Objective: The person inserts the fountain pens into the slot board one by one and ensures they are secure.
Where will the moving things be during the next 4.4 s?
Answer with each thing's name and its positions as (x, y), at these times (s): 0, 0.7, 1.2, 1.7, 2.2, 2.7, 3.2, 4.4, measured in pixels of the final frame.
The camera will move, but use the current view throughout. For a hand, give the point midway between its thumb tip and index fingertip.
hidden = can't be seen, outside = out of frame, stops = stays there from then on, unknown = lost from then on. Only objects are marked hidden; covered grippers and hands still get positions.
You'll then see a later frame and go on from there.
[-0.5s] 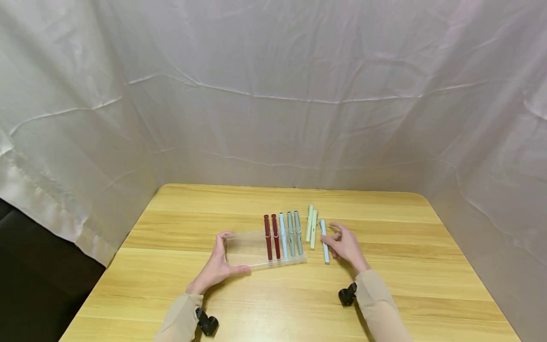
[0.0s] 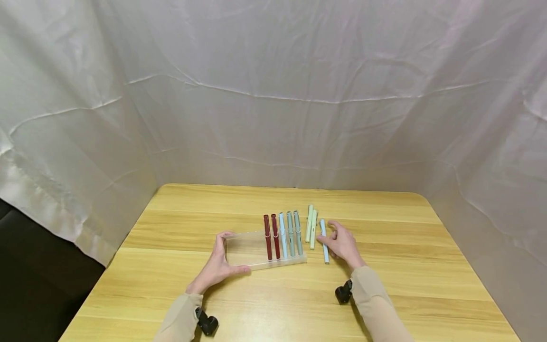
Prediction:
light blue fountain pen: (325, 241) (326, 242) (326, 242) (327, 243) (327, 240) (326, 237) (321, 236) (301, 233)
right hand: (324, 229) (325, 232) (325, 238) (326, 238) (328, 231) (328, 219) (325, 219) (306, 218)

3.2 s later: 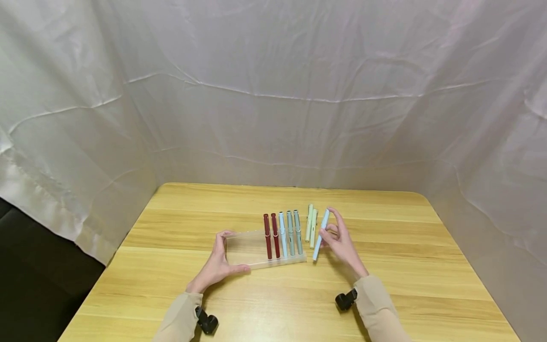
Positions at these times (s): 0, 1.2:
light blue fountain pen: (321, 236) (301, 233)
right hand: (325, 218) (306, 217)

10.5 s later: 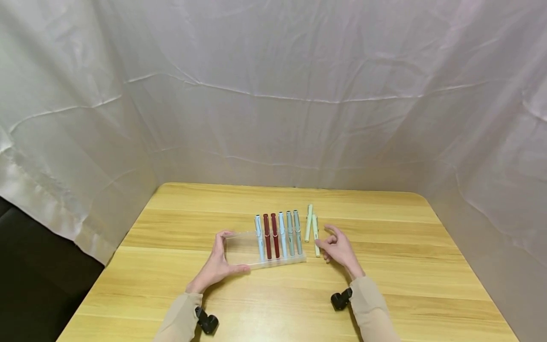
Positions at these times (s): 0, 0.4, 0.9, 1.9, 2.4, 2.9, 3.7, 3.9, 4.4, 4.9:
pale green fountain pen: (316, 236) (319, 242) (322, 245) (323, 248) (323, 247) (324, 245) (321, 245) (321, 244) (315, 241) (304, 236)
right hand: (322, 233) (324, 233) (323, 233) (323, 237) (323, 236) (323, 232) (325, 229) (325, 228) (319, 224) (309, 222)

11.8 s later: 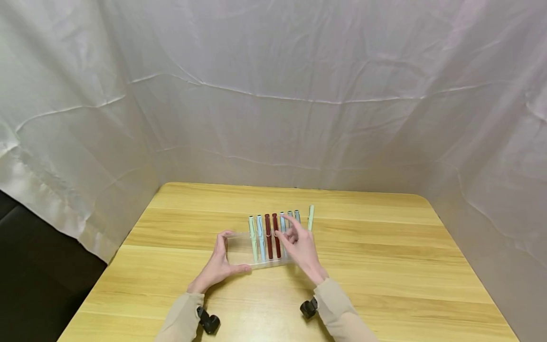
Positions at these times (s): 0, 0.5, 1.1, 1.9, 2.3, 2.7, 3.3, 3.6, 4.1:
pale green fountain pen: (310, 220) (310, 220) (310, 220) (310, 223) (312, 226) (324, 239) (329, 248) stops
right hand: (280, 225) (306, 222) (315, 229) (313, 228) (315, 233) (328, 246) (329, 234) stops

